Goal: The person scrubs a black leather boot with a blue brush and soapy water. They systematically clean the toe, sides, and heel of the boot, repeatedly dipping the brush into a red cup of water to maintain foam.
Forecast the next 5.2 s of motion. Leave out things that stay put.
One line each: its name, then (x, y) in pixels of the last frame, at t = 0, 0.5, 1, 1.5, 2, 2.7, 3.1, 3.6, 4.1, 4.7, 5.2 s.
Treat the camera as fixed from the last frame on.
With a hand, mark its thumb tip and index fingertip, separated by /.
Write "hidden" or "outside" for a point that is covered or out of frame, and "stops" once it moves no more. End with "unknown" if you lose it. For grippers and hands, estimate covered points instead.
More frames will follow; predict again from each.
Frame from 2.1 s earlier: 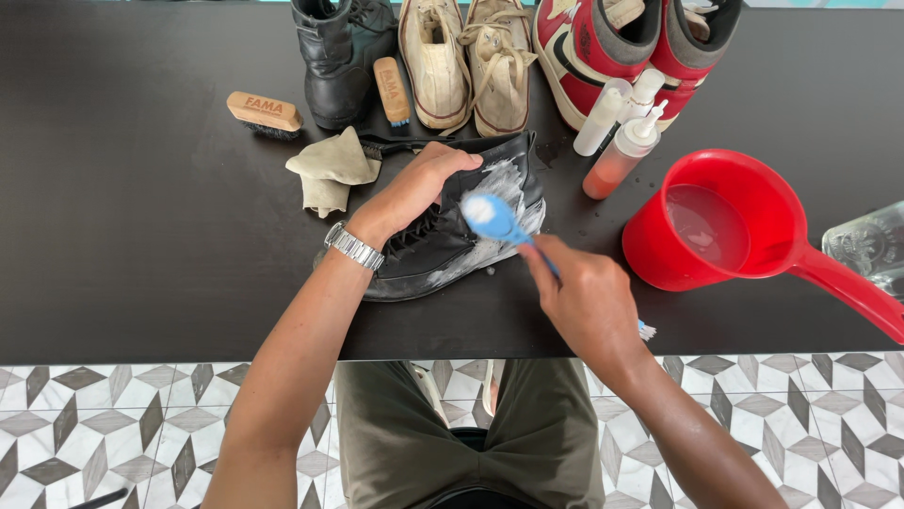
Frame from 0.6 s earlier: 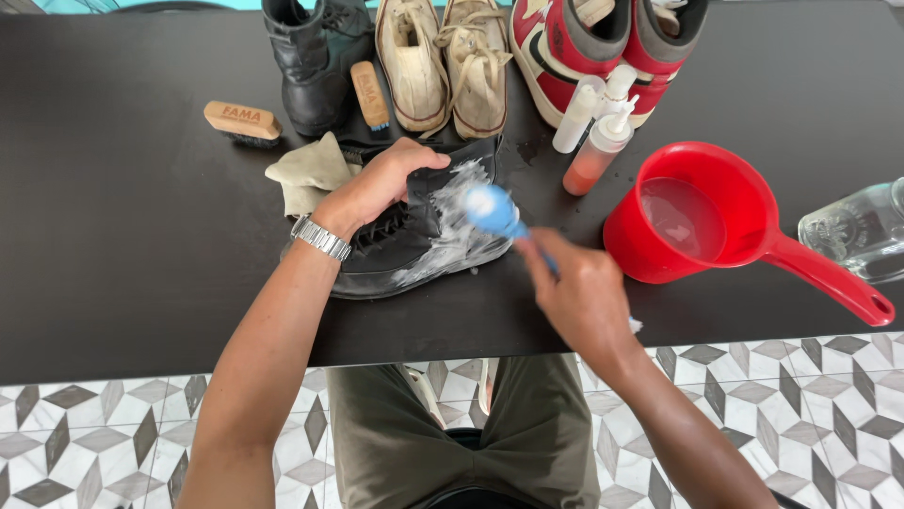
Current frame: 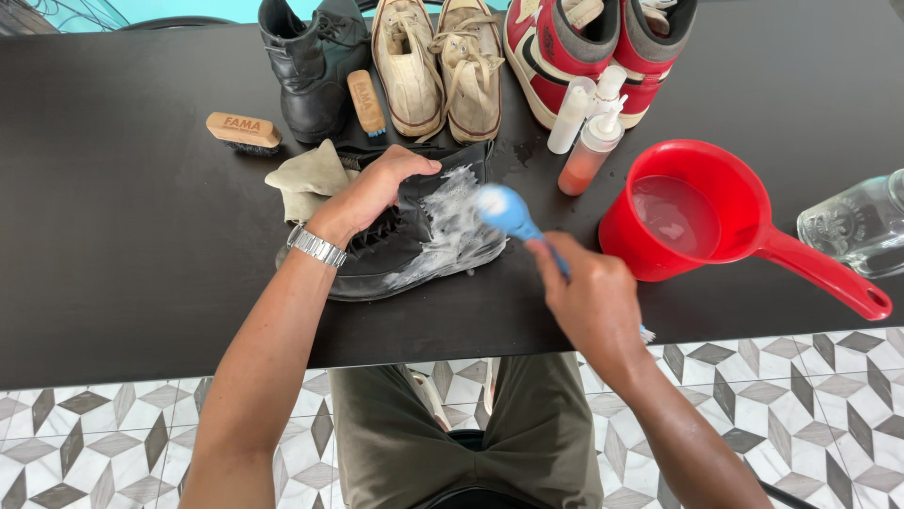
soapy black leather boot: (408, 233) (397, 234) (400, 235) (395, 237) (395, 237) (395, 236) (394, 237) (397, 233) (398, 218) stops
blue scrub brush: (541, 246) (530, 265) (528, 242) (513, 238) (505, 244) (502, 243) (523, 232) (538, 242) (537, 235) (516, 253) (518, 259)
left hand: (433, 165)/(418, 173) (463, 184)/(463, 202) (458, 161)/(459, 200) (453, 162)/(463, 193) (445, 166)/(461, 175) (445, 164)/(449, 189) (458, 160)/(465, 186) (437, 156)/(446, 182) (435, 132)/(439, 160) (447, 131)/(446, 157) (448, 130)/(443, 155)
right hand: (528, 256)/(533, 251) (527, 268)/(527, 267) (523, 242)/(527, 235) (512, 232)/(517, 227) (507, 236)/(512, 232) (503, 235)/(512, 232) (504, 246)/(510, 239) (523, 257)/(521, 248) (517, 246)/(517, 239) (516, 242)/(515, 237) (515, 253)/(513, 247)

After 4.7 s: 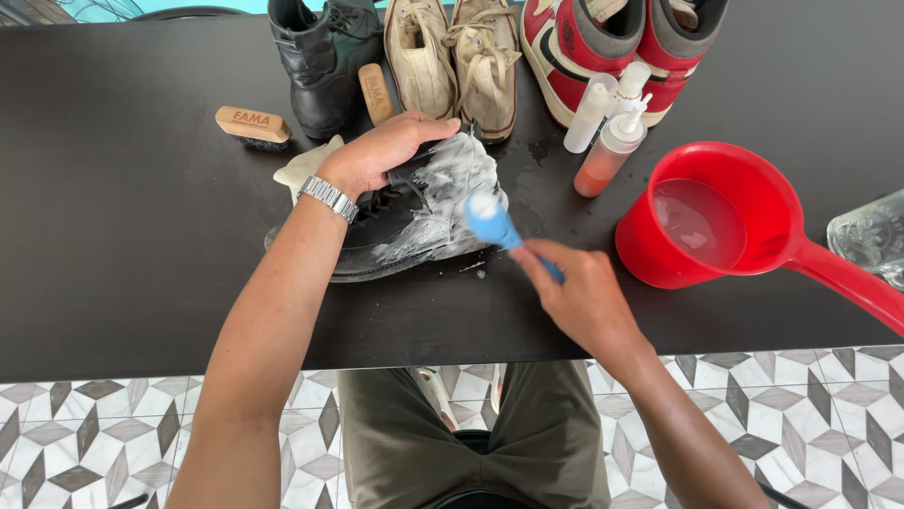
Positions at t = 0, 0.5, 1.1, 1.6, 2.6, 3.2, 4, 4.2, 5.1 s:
soapy black leather boot: (405, 212) (405, 210) (403, 208) (403, 210) (405, 209) (409, 212) (417, 232) (421, 230) (409, 231)
blue scrub brush: (528, 256) (530, 263) (539, 252) (535, 244) (528, 269) (537, 251) (547, 260) (542, 258) (524, 239)
left hand: (459, 128)/(458, 155) (460, 127)/(454, 152) (462, 127)/(455, 149) (463, 128)/(454, 149) (456, 127)/(451, 152) (457, 107)/(410, 131) (480, 190)/(448, 200) (445, 238)/(424, 210) (448, 195)/(458, 201)
right hand: (529, 245)/(528, 239) (527, 257)/(525, 250) (522, 266)/(524, 257) (515, 258)/(518, 248) (524, 274)/(520, 271) (523, 257)/(528, 248) (535, 263)/(538, 258) (532, 261)/(535, 257) (519, 244)/(524, 234)

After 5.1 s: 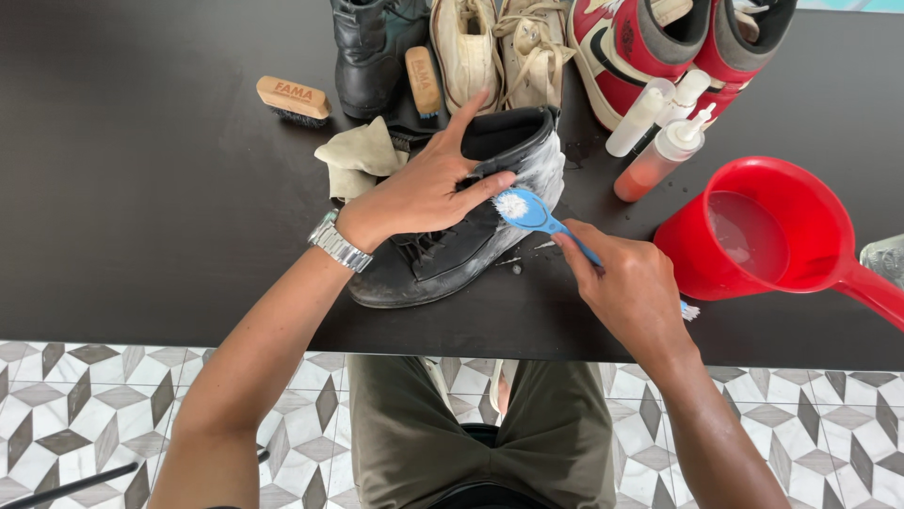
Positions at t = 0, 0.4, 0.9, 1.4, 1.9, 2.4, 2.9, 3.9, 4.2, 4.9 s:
blue scrub brush: (568, 236) (568, 238) (570, 237) (567, 229) (558, 223) (560, 224) (566, 226) (556, 230) (535, 242) (561, 211)
left hand: (505, 184)/(505, 192) (511, 170)/(484, 197) (501, 177)/(508, 187) (497, 159)/(504, 171) (486, 150)/(499, 155) (490, 148)/(490, 129) (487, 147)/(489, 129) (490, 137)/(484, 121) (488, 133)/(483, 120) (474, 133)/(474, 126)
right hand: (564, 241)/(568, 232) (566, 245)/(564, 233) (567, 243)/(568, 232) (566, 234)/(562, 229) (547, 239)/(547, 222) (551, 240)/(551, 227) (560, 231)/(560, 223) (553, 235)/(555, 223) (538, 237)/(544, 225) (555, 205)/(566, 196)

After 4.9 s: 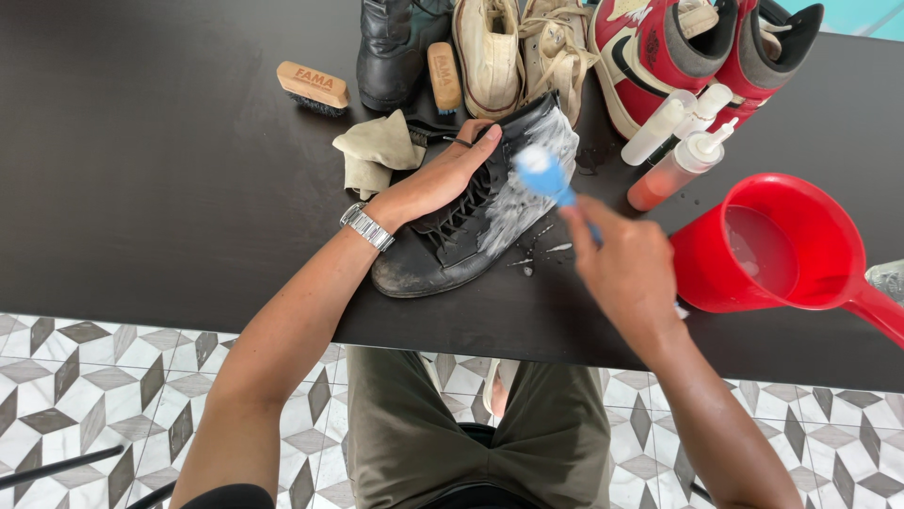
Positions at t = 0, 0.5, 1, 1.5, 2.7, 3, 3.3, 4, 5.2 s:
blue scrub brush: (578, 213) (560, 213) (548, 191) (575, 182) (587, 176) (571, 195) (569, 197) (568, 183) (575, 190)
left hand: (503, 130)/(497, 124) (500, 128)/(497, 126) (490, 120)/(486, 117) (484, 124)/(500, 121) (478, 127)/(499, 132) (480, 127)/(500, 130) (478, 125)/(496, 127) (490, 130)/(505, 124) (475, 120)/(491, 128)
right hand: (572, 207)/(583, 200) (562, 206)/(569, 198) (543, 189)/(546, 179) (575, 180)/(581, 166) (579, 182)/(574, 171) (573, 187)/(573, 177) (562, 201)/(556, 195) (575, 175)/(581, 160) (572, 188)/(567, 182)

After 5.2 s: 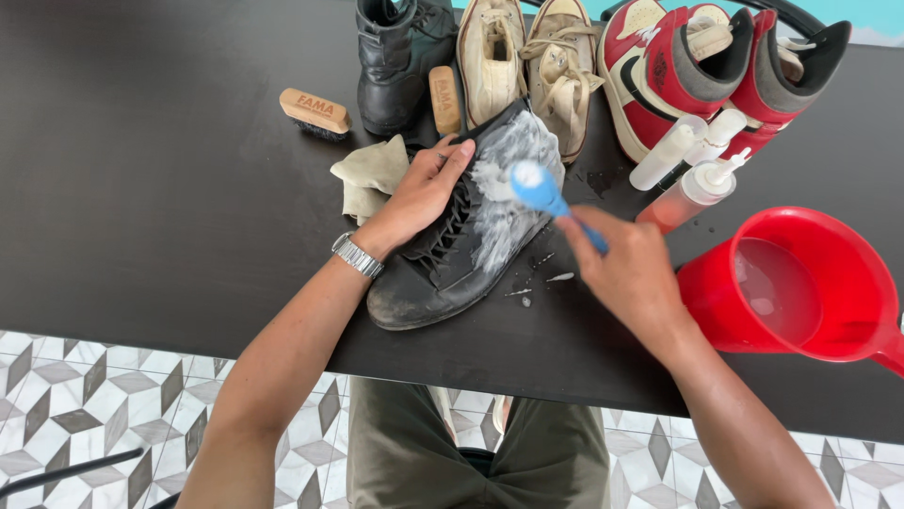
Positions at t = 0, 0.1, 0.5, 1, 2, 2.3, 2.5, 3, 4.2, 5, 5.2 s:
blue scrub brush: (575, 222) (546, 254) (550, 261) (548, 267) (545, 277) (535, 298) (550, 275) (549, 278) (548, 280) (554, 275) (543, 292)
left hand: (471, 149)/(491, 156) (464, 142)/(483, 148) (476, 158)/(497, 164) (477, 154)/(495, 174) (480, 152)/(478, 195) (482, 149)/(477, 194) (482, 146)/(470, 197) (482, 152)/(466, 201) (479, 153)/(473, 198) (480, 152)/(485, 192) (477, 154)/(496, 173)
right hand: (571, 220)/(566, 213) (542, 247)/(539, 234) (548, 269)/(539, 260) (545, 274)/(534, 269) (543, 273)/(533, 273) (528, 289)/(521, 285) (544, 276)/(533, 270) (541, 278)/(532, 275) (535, 293)/(524, 292) (537, 292)/(526, 287) (538, 294)/(518, 295)

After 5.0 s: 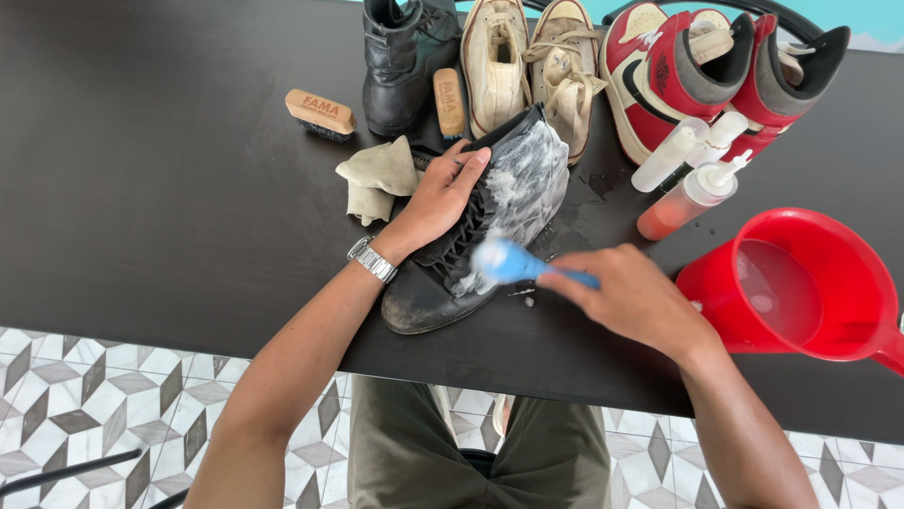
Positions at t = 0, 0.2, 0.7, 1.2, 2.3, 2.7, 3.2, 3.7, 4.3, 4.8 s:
blue scrub brush: (555, 274) (544, 291) (544, 301) (545, 295) (542, 283) (558, 260) (565, 265) (542, 281) (547, 284) (522, 309)
left hand: (482, 152)/(486, 192) (479, 154)/(498, 173) (481, 152)/(481, 195) (479, 150)/(487, 191) (449, 132)/(460, 169) (452, 134)/(458, 171) (461, 141)/(473, 171) (461, 143)/(475, 165) (460, 139)/(474, 172) (459, 142)/(477, 161)
right hand: (538, 290)/(527, 286) (539, 293)/(519, 294) (536, 299)/(524, 301) (539, 287)/(531, 287) (541, 277)/(539, 270) (539, 276)/(540, 268) (550, 274)/(551, 271) (533, 286)/(531, 282) (531, 293)/(529, 289) (521, 304)/(527, 297)

